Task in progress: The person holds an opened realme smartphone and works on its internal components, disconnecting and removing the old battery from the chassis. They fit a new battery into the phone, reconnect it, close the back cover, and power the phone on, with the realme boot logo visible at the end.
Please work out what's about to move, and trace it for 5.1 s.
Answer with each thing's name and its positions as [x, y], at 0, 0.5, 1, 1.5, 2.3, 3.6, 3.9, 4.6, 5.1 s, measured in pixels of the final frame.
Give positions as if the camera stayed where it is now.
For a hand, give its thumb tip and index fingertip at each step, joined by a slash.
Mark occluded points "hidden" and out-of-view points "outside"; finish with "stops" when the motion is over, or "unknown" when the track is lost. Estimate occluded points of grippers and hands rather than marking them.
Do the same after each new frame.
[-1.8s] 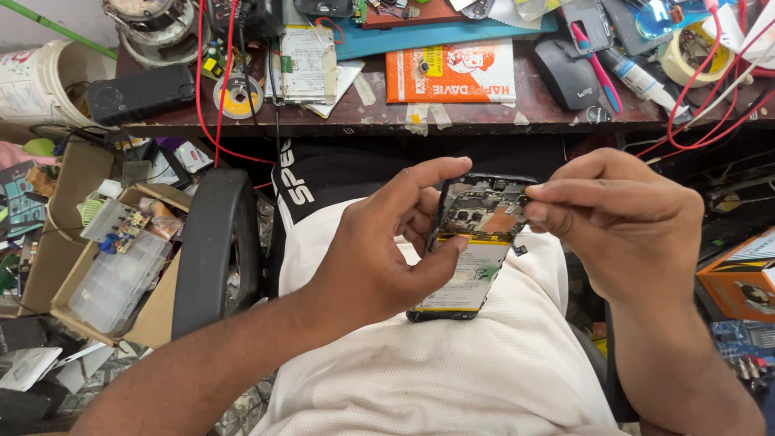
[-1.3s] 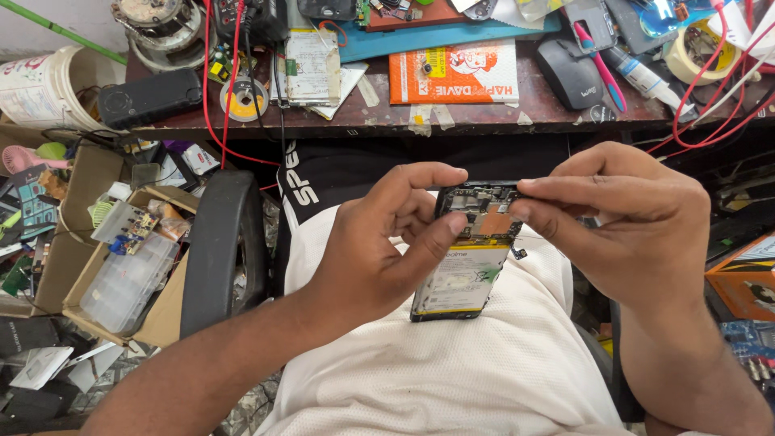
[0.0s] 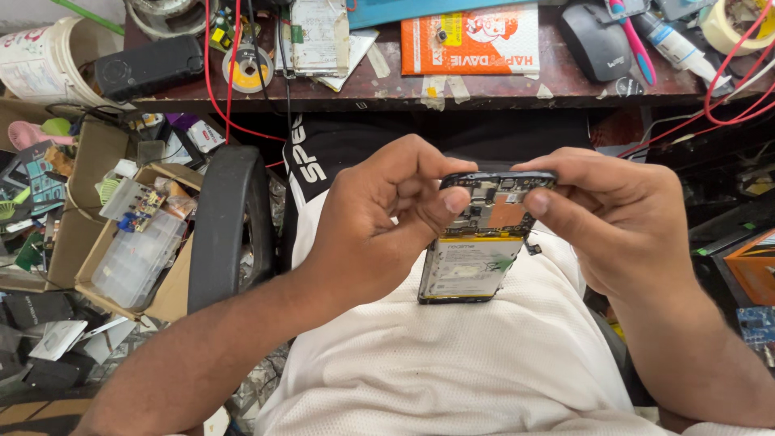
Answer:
left hand: [463, 197]/[465, 182] [456, 207]/[482, 148] [449, 210]/[474, 159] [448, 218]/[479, 152] [463, 218]/[494, 138] [468, 222]/[489, 146] [455, 217]/[483, 155] [457, 214]/[481, 153] [448, 211]/[466, 156]
right hand: [534, 200]/[522, 173] [547, 183]/[534, 154] [550, 186]/[560, 135] [535, 189]/[560, 169] [558, 198]/[582, 180] [519, 215]/[508, 185] [502, 185]/[500, 160] [544, 197]/[543, 159] [533, 200]/[535, 214]

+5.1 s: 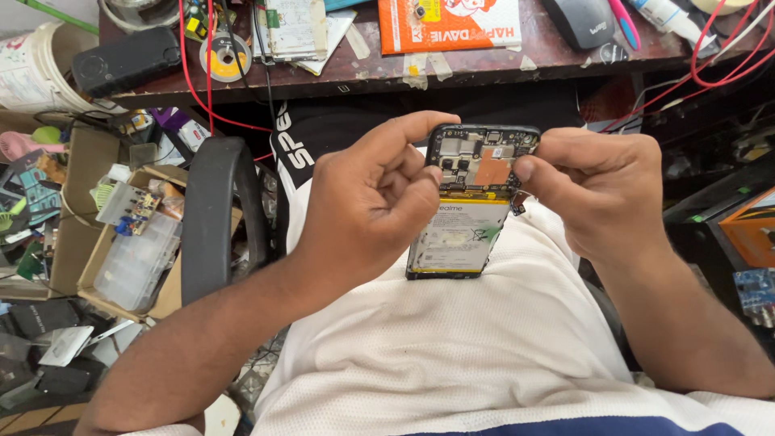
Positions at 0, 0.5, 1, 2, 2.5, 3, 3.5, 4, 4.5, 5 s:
black realme smartphone: [467, 201] [470, 201] [467, 209] [467, 213] [475, 213] [471, 209] [458, 191] [455, 186] [453, 181] [451, 179]
left hand: [431, 177]/[446, 120] [452, 197]/[453, 118] [445, 207]/[439, 141] [446, 214]/[456, 151] [466, 207]/[463, 152] [454, 209]/[457, 150] [442, 182]/[445, 147] [445, 192]/[444, 138] [453, 183]/[441, 121] [451, 184]/[439, 155]
right hand: [519, 165]/[522, 179] [525, 169]/[524, 174] [517, 184]/[518, 173] [515, 186]/[517, 174] [526, 188]/[532, 169] [518, 183]/[529, 168] [490, 198]/[525, 186] [497, 229]/[530, 228] [499, 235]/[534, 237] [500, 219]/[528, 218]

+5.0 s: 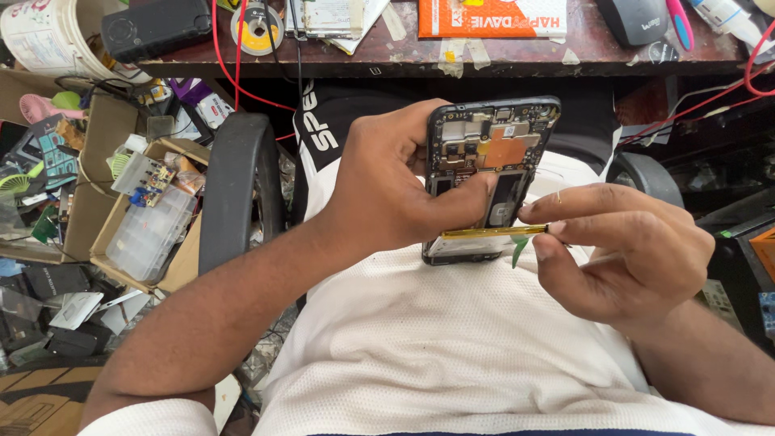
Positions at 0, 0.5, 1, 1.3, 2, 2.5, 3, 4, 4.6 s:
black realme smartphone: [489, 177] [476, 179] [472, 180] [489, 180] [474, 181] [480, 179] [483, 171] [498, 163] [504, 153]
white phone battery with yellow edges: [480, 241] [469, 240] [472, 241] [476, 240] [470, 240] [476, 241] [477, 224] [485, 201] [489, 189]
left hand: [489, 182]/[478, 150] [476, 178]/[469, 153] [476, 173]/[471, 150] [488, 182]/[491, 150] [471, 180]/[469, 155] [491, 178]/[475, 159] [485, 166]/[488, 143] [493, 211]/[485, 97] [489, 187]/[475, 85]
right hand: [538, 223]/[569, 224] [516, 229]/[549, 227] [517, 225]/[552, 226] [525, 224]/[557, 224] [514, 229]/[548, 227] [526, 223]/[558, 223] [530, 200]/[557, 199] [543, 156]/[569, 153] [555, 153]/[557, 127]

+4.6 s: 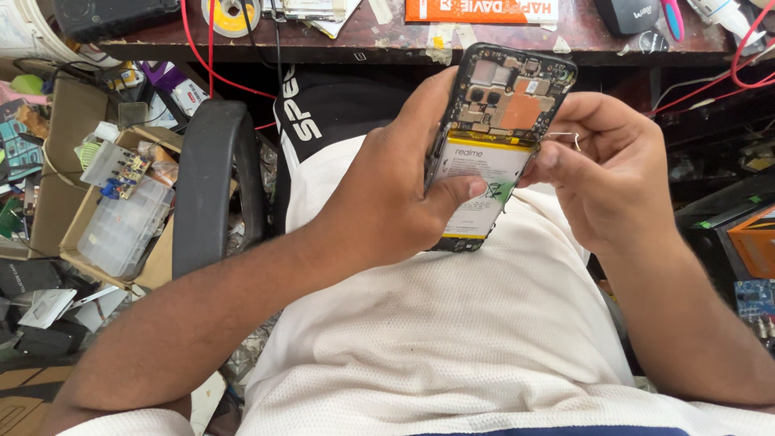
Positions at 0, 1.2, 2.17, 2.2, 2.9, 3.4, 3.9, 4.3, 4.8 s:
black realme smartphone: [494, 148] [510, 164] [484, 186] [484, 185] [484, 179] [474, 153] [511, 111] [497, 162] [489, 236]
white phone battery with yellow edges: [478, 185] [491, 196] [467, 220] [468, 220] [469, 210] [472, 188] [540, 148] [529, 184] [514, 235]
left hand: [479, 184]/[465, 76] [484, 203]/[494, 94] [471, 174]/[469, 167] [470, 175]/[470, 167] [470, 186]/[482, 146] [463, 161]/[470, 103] [483, 176]/outside [438, 182]/[430, 191] [473, 291]/[452, 247]
right hand: [546, 148]/[548, 121] [539, 161]/[537, 131] [486, 185]/[498, 157] [486, 183]/[496, 157] [523, 147]/[500, 140] [516, 151]/[522, 90] [502, 206]/[532, 123] [507, 245]/[513, 178] [530, 291]/[496, 224]

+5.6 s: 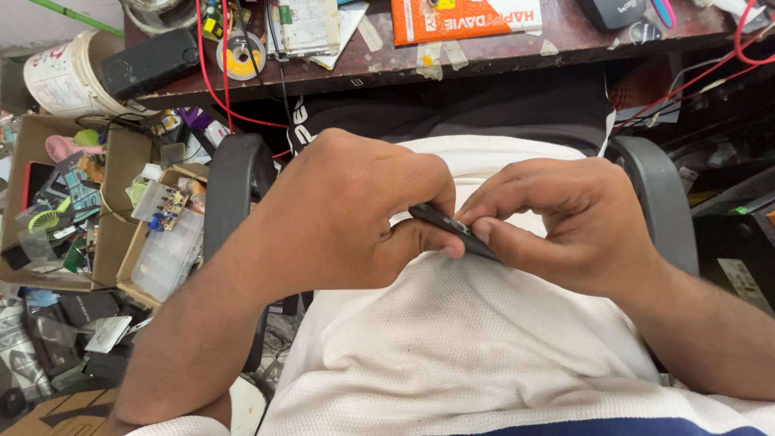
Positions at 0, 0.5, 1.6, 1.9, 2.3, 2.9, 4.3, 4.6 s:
left hand: [461, 249]/[432, 211] [467, 251]/[431, 214] [465, 249]/[433, 211] [468, 243]/[434, 206] [460, 236]/[430, 201] stops
right hand: [488, 229]/[477, 224] [485, 228]/[483, 228] [481, 231]/[478, 226] [482, 220]/[479, 215] [476, 220]/[469, 216] [470, 214]/[463, 209] [477, 208]/[473, 203] [477, 209]/[472, 204]

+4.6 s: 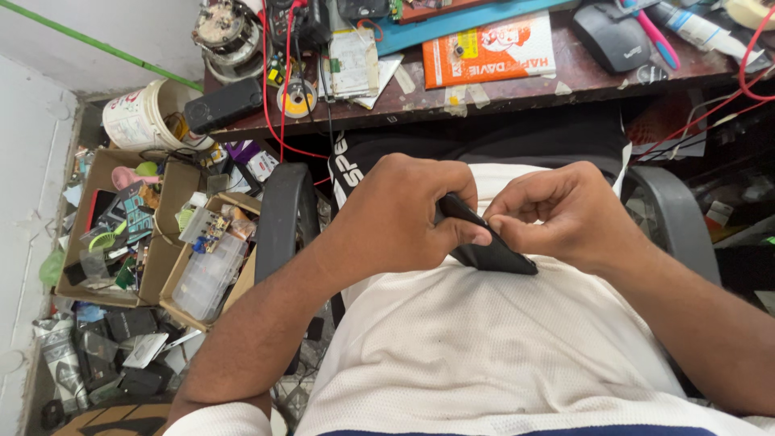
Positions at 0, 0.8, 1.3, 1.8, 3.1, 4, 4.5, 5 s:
black realme smartphone: [484, 240] [485, 235] [451, 204] [466, 147] [470, 159] [483, 155] [501, 151] [493, 151]
left hand: [487, 244]/[459, 212] [483, 235]/[457, 203] [451, 178]/[422, 166] [356, 50]/[440, 93] [446, 128]/[442, 85] [490, 403]/[515, 381] [505, 435]/[528, 412] [491, 426]/[507, 413]
right hand: [500, 228]/[495, 224] [496, 215]/[488, 214] [481, 222]/[466, 200] [497, 180]/[484, 162] [497, 195]/[491, 166] [495, 188]/[485, 169] [507, 185]/[502, 175] [503, 189]/[500, 183]

